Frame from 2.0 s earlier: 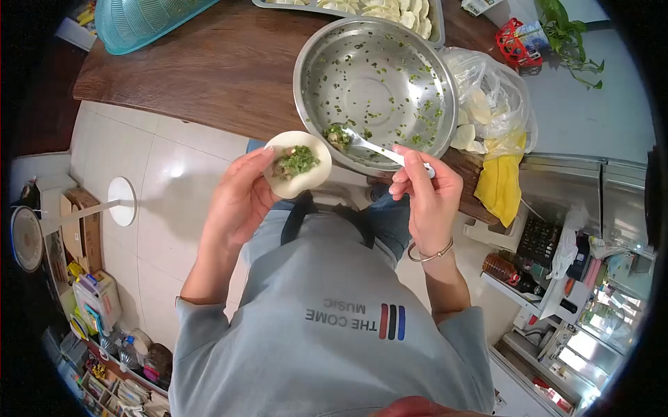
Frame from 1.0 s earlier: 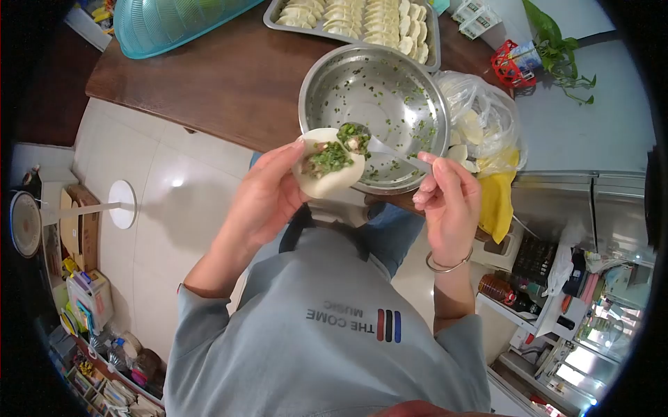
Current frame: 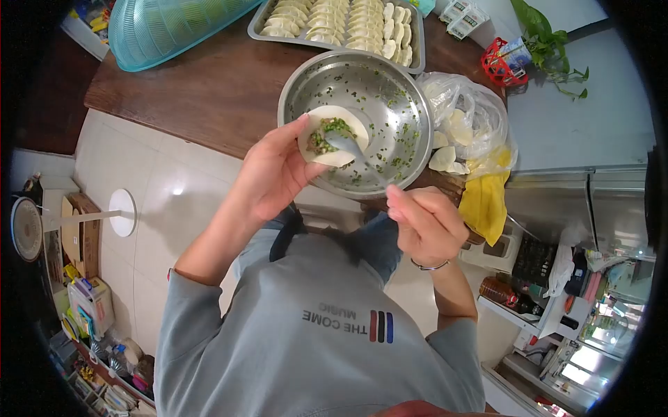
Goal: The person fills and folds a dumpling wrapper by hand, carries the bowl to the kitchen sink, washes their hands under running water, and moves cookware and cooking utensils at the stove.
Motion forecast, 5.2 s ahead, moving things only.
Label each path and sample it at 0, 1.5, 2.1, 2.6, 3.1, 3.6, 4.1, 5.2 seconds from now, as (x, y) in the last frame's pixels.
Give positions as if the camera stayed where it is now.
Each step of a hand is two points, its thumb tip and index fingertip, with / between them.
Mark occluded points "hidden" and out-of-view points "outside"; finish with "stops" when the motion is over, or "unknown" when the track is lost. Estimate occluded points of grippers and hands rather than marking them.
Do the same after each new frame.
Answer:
dumpling wrapper with green filling: (333, 136) (294, 207) (300, 204) (300, 207) (297, 211) (297, 213) stops
metal spoon: (365, 162) (384, 154) (408, 126) (423, 123) (401, 166) (409, 169) (428, 137) (393, 178)
left hand: (300, 116)/(330, 120) (273, 186)/(301, 193) (279, 183)/(309, 189) (280, 185)/(309, 193) (277, 188)/(306, 197) (278, 191)/(308, 199) (278, 195)/(308, 201) (281, 196)/(311, 204)
right hand: (396, 204)/(393, 190) (415, 163)/(405, 156) (429, 143)/(416, 129) (448, 144)/(439, 132) (434, 170)/(422, 161) (438, 187)/(431, 173) (450, 161)/(447, 152) (423, 182)/(411, 172)

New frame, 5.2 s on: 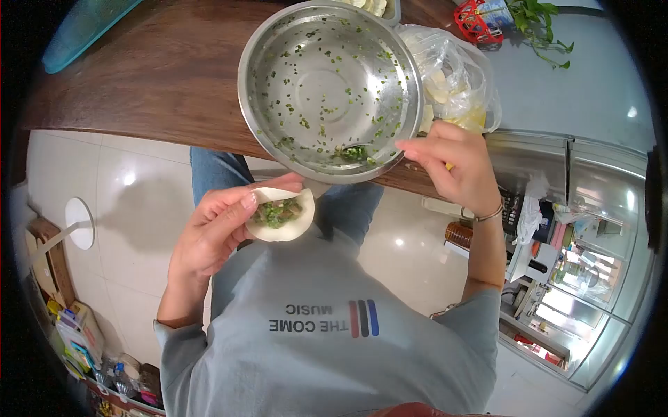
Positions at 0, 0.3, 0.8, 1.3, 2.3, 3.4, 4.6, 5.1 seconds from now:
dumpling wrapper with green filling: (280, 213) (280, 212) (279, 213) (298, 213) (320, 212) (337, 215) (378, 137) (372, 127)
metal spoon: (382, 149) (383, 150) (397, 140) (386, 129) (393, 143) (371, 161) (401, 151) (436, 141)
left hand: (252, 193)/(289, 193) (250, 193)/(287, 192) (249, 192)/(286, 191) (271, 192)/(303, 195) (299, 188)/(328, 193) (329, 193)/(358, 196) (337, 108)/(374, 112) (338, 102)/(368, 99)
right hand: (418, 153)/(404, 142) (420, 155)/(405, 145) (432, 151)/(419, 140) (422, 136)/(412, 127) (426, 151)/(415, 141) (395, 158)/(382, 160) (425, 178)/(426, 171) (458, 158)/(459, 139)

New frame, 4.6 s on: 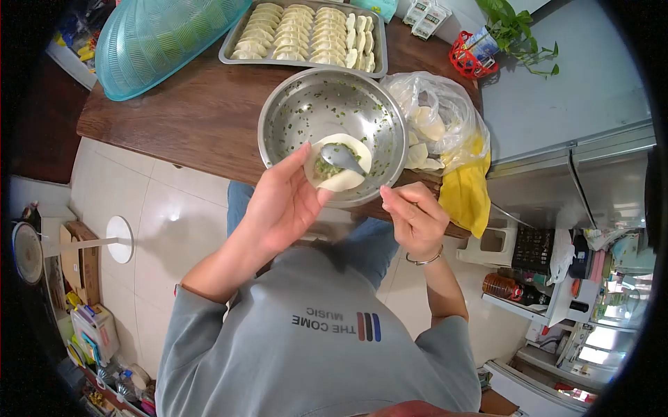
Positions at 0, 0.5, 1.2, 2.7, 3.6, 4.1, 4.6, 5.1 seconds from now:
dumpling wrapper with green filling: (338, 162) (330, 154) (303, 141) (359, 170) (356, 173) (365, 180) (364, 177) (370, 180)
metal spoon: (364, 174) (391, 161) (358, 161) hidden hidden hidden hidden (375, 172)
left hand: (303, 142)/(335, 144) (298, 136)/(329, 135) (275, 126)/(305, 123) (371, 182)/(368, 157) (362, 182)/(364, 156) (370, 192)/(376, 164) stops
right hand: (393, 198)/(385, 187) (417, 174)/(412, 157) (375, 178)/(370, 167) (377, 187)/(387, 163) (381, 187)/(389, 173) (380, 194)/(389, 171) (383, 185)/(391, 176) (384, 193)/(400, 166)

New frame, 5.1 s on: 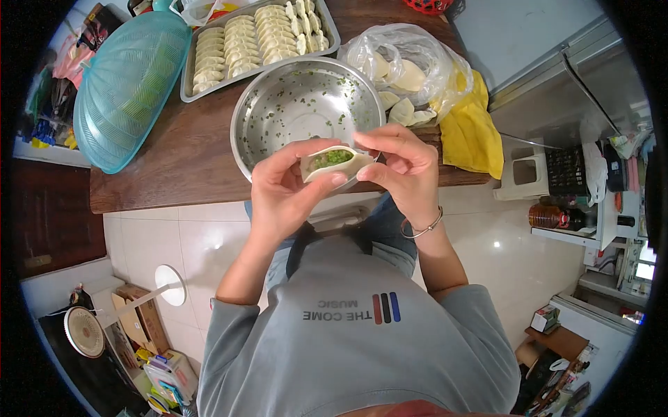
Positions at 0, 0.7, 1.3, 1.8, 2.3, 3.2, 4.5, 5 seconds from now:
dumpling wrapper with green filling: (335, 164) (335, 169) (329, 175) (335, 174) (330, 177) (330, 176) hidden (329, 152)
left hand: (341, 177)/(334, 142) (351, 184)/(337, 138) (349, 186)/(331, 136) (345, 188)/(325, 138) (348, 189)/(331, 138) (344, 185)/(317, 126) (338, 180)/(305, 115) (333, 159)/(326, 139)
right hand: (356, 171)/(361, 138) (354, 167)/(359, 157) (348, 173)/(347, 158) (346, 178)/(345, 150) (342, 173)/(339, 165) (336, 185)/(333, 161) (321, 180)/(315, 171) (360, 121)/(359, 128)

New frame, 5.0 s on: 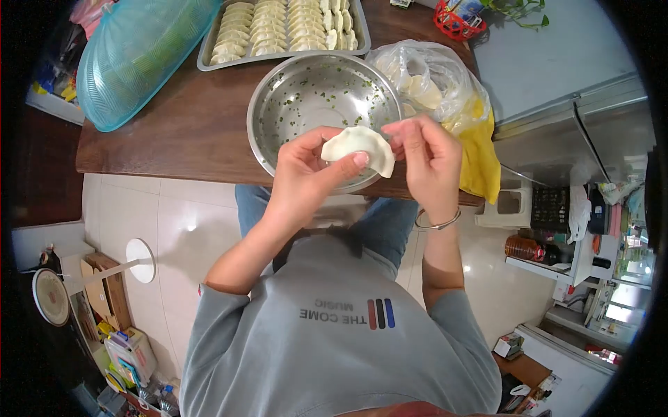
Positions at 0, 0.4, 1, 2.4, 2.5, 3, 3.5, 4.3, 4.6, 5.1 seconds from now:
dumpling wrapper with green filling: (359, 149) (361, 149) (360, 150) (357, 164) (361, 167) (355, 165) (353, 172) (356, 163) (360, 154) (352, 153)
left hand: (363, 157)/(358, 136) (364, 155)/(363, 140) (333, 144)/(351, 133) (348, 144)/(353, 136) (349, 151)/(354, 145) (345, 139)/(352, 133) (349, 147)/(357, 146) (333, 139)/(352, 139) (324, 147)/(344, 141) (351, 140)/(366, 132)
right hand: (397, 126)/(391, 133) (386, 133)/(396, 147) (383, 137)/(388, 145) (365, 150)/(374, 147) (366, 149)/(374, 149) (366, 148)/(374, 151) (363, 150)/(375, 154) (373, 141)/(379, 145) (383, 128)/(384, 141) (379, 136)/(380, 145)

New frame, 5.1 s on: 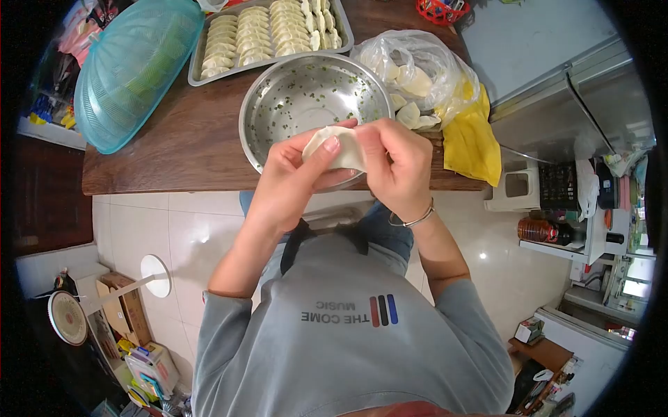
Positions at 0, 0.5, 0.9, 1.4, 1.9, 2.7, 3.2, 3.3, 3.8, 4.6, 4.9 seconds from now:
dumpling wrapper with green filling: (336, 148) (325, 146) (327, 152) (329, 152) (325, 155) (323, 153) (325, 158) (325, 158) (335, 151) stops
left hand: (333, 135)/(350, 126) (333, 145)/(334, 132) (344, 153)/(345, 142) (331, 153)/(326, 134) (326, 154)/(322, 142) (331, 160)/(331, 141) (346, 170)/(317, 113) (346, 171)/(319, 112) (310, 149)/(319, 135) (319, 148)/(316, 140) (335, 162)/(337, 140)
right hand: (359, 128)/(362, 137) (351, 164)/(357, 146) (355, 159)/(361, 150) (359, 151)/(364, 144) (347, 159)/(349, 140) (345, 152)/(347, 142) (343, 158)/(343, 137) (347, 157)/(345, 140) (344, 149)/(336, 126) (341, 152)/(340, 142) (345, 152)/(350, 143)

